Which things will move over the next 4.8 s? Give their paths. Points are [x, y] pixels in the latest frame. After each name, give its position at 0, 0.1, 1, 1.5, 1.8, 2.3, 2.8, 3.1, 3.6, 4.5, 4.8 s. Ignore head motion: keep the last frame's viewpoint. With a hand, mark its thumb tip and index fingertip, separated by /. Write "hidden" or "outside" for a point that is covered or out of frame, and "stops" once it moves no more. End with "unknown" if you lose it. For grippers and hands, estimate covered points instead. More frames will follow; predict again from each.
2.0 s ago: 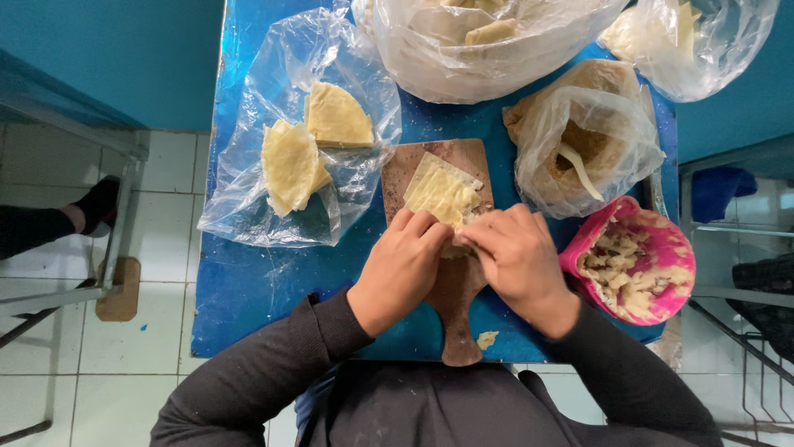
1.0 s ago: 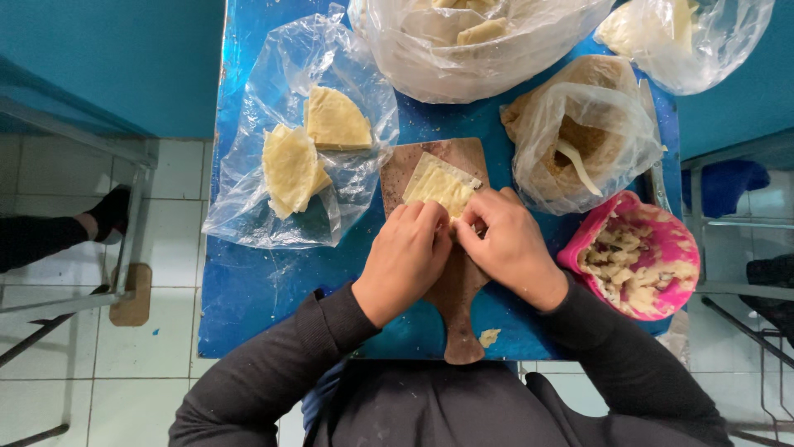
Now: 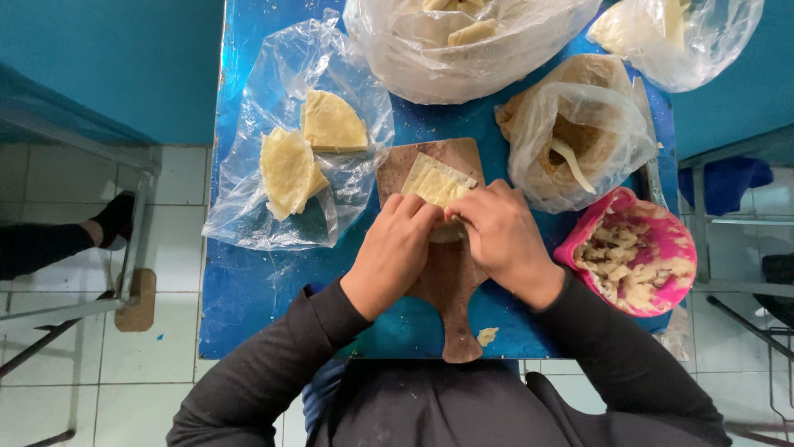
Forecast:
white plastic spoon: [569, 156] [569, 156] [569, 156] [569, 156] [569, 156] [569, 156] [570, 159] [577, 135] [602, 141] [470, 204] [462, 221]
thin pastry wrapper: [448, 220] [447, 222] [445, 215] [446, 199] [451, 200] hidden hidden hidden hidden hidden hidden
left hand: [428, 229]/[437, 223] [426, 232]/[437, 221] [421, 229]/[434, 216] [402, 219]/[410, 206] [400, 219]/[405, 210] [413, 216]/[407, 203] [417, 218]/[405, 209] [417, 218]/[404, 209] [419, 222]/[406, 217] [420, 223]/[409, 218] [423, 223]/[412, 205]
right hand: [456, 222]/[453, 215] [456, 225]/[452, 216] [457, 219]/[449, 211] [445, 211]/[442, 198] [461, 197]/[447, 209] outside [572, 190]/[578, 154] [593, 136]/[588, 125] [646, 131]/[631, 133] [506, 204]/[497, 197] [493, 246]/[477, 226]

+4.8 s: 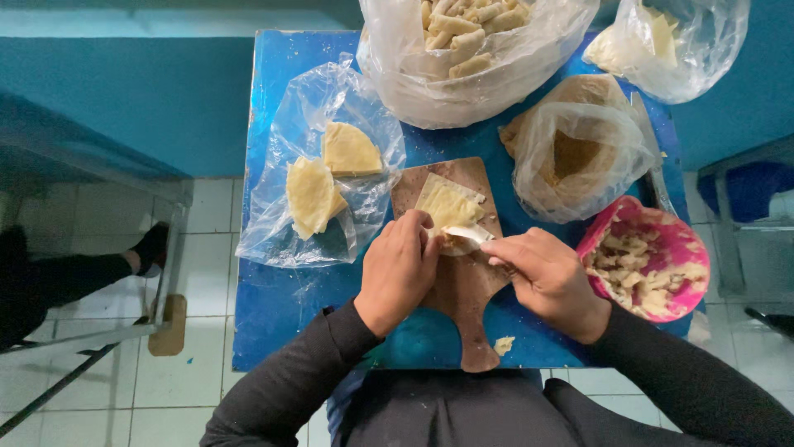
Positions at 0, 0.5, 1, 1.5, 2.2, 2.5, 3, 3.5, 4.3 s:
white plastic spoon: [476, 236] [579, 170] [557, 178] stops
left hand: [439, 239]/[428, 223] [442, 239]/[435, 219] [443, 239]/[444, 223] [444, 244]/[446, 227] [439, 257]/[457, 238] [432, 255]/[450, 238] [448, 245]/[448, 238] [448, 251]/[445, 246] [435, 263]/[448, 246]
right hand: [507, 259]/[490, 240] [589, 198]/[595, 177] [475, 232]/[482, 229] [468, 229]/[469, 217] [464, 236]/[468, 225] [479, 255]/[461, 239] [467, 243]/[464, 233] [463, 248]/[473, 248] [471, 254]/[457, 241]

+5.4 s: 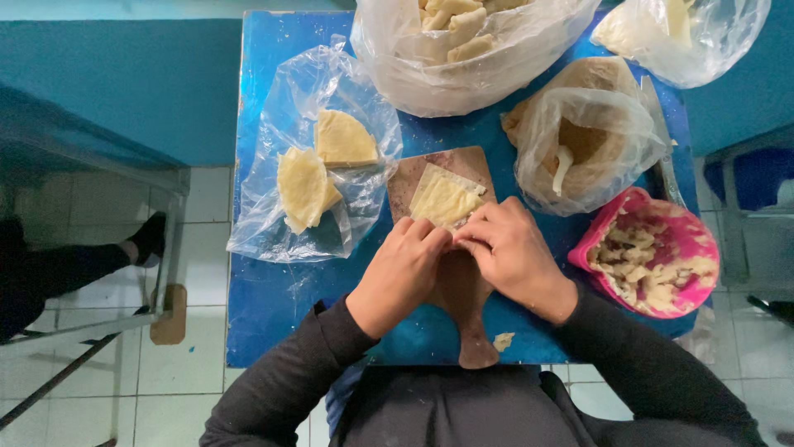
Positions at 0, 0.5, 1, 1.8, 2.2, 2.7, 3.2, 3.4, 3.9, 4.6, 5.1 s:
white plastic spoon: [562, 168] [562, 168] [562, 168] [562, 168] [562, 168] [562, 168] [570, 158] [575, 146] [607, 146] [487, 186] [475, 208]
thin pastry wrapper: [453, 235] [450, 236] [448, 235] [441, 232] [451, 222] [479, 245] hidden hidden hidden hidden hidden
left hand: [435, 258]/[445, 247] [438, 254]/[441, 247] [438, 249]/[441, 241] [423, 240]/[434, 212] [437, 239]/[450, 203] [466, 244]/[467, 233] [505, 33]/outside [467, 170]/[453, 148] [423, 218]/[410, 211] [428, 217]/[417, 209] [423, 217]/[416, 206]
right hand: [466, 242]/[460, 237] [461, 247]/[458, 239] [458, 240]/[457, 234] [469, 252]/[449, 228] [476, 233]/[473, 215] [565, 232]/[574, 206] [570, 175]/[570, 166] [585, 147]/[583, 141] [661, 137]/[641, 136] [524, 174]/[507, 176] [516, 233]/[490, 217]

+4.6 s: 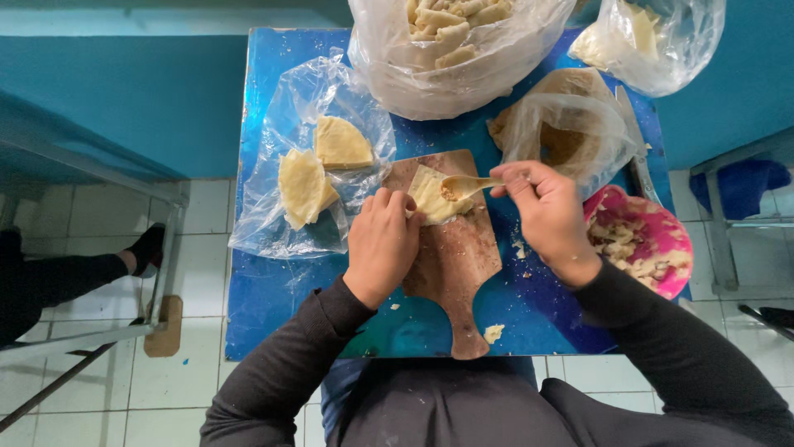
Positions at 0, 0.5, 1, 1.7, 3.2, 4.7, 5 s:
white plastic spoon: [475, 185] [463, 204] [494, 189] [540, 168] stops
left hand: [420, 215]/[410, 207] [415, 215]/[409, 204] [421, 214]/[417, 201] [427, 213]/[429, 195] [435, 217]/[433, 207] stops
right hand: [508, 172]/[493, 174] [501, 225]/[476, 209] [513, 206]/[518, 169] [454, 204]/[458, 200] [451, 199]/[446, 198] [448, 205]/[443, 200] [449, 205]/[439, 201]

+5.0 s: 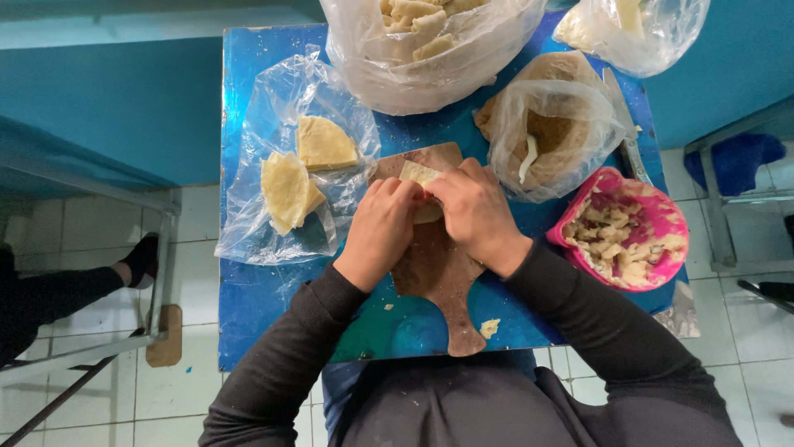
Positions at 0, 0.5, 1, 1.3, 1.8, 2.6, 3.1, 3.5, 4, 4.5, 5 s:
white plastic spoon: [530, 156] [530, 156] [530, 156] [530, 156] [540, 144] [555, 127] [576, 135] [466, 217] [499, 189] [535, 158] [535, 158]
thin pastry wrapper: [422, 181] [424, 184] [420, 175] [425, 156] hidden hidden hidden hidden hidden hidden hidden
thin pastry wrapper: [427, 215] [427, 215] [427, 215] [416, 196] [433, 194] [450, 226] [442, 222] [441, 222] [441, 223] [435, 219] [435, 214]
left hand: [409, 208]/[418, 199] [417, 208]/[419, 200] [406, 204]/[409, 184] [404, 202]/[391, 189] [415, 200]/[407, 197] [431, 226]/[437, 198] [421, 224]/[411, 215] [419, 226]/[408, 220] [419, 226]/[409, 221] [427, 232]/[418, 224] [431, 232]/[434, 221]
right hand: [439, 199]/[429, 196] [437, 202]/[434, 197] [437, 201]/[426, 185] [431, 169]/[426, 149] [468, 100]/[473, 71] [555, 125]/[554, 116] [617, 122]/[604, 122] [491, 223]/[482, 215] [519, 204]/[537, 163] [456, 232]/[466, 225] [455, 227]/[454, 216]

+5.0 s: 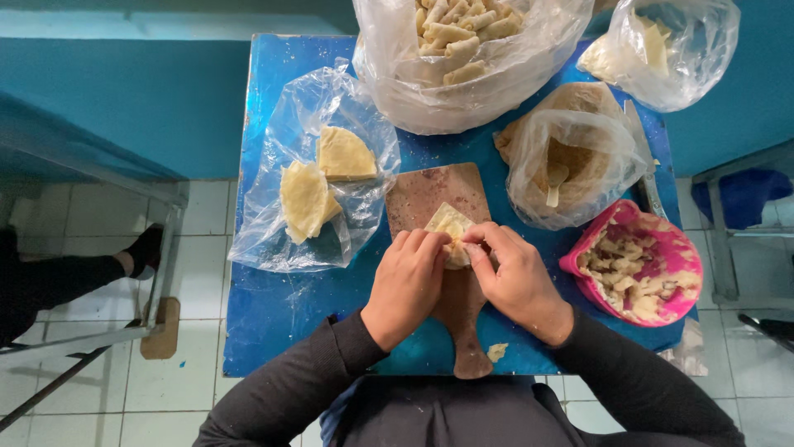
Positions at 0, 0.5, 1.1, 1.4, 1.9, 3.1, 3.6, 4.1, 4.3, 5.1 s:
thin pastry wrapper: [452, 236] [456, 236] [453, 233] [454, 228] [452, 222] [449, 222] [448, 220] [444, 211] [441, 217] hidden
left hand: [445, 253]/[448, 242] [441, 262]/[449, 251] [451, 268]/[445, 251] [441, 257]/[448, 243] [438, 250]/[446, 241] [431, 242]/[440, 231] [430, 245]/[441, 232] [422, 232]/[438, 207] [430, 225]/[434, 206] [470, 96]/[488, 62]
right hand: [469, 249]/[468, 238] [475, 266]/[463, 250] [468, 253]/[465, 244] [468, 258]/[467, 247] [472, 250]/[459, 239] [461, 232]/[453, 225] [461, 234]/[458, 228] [468, 231]/[449, 211] [465, 223]/[446, 200] [569, 221]/[591, 179]

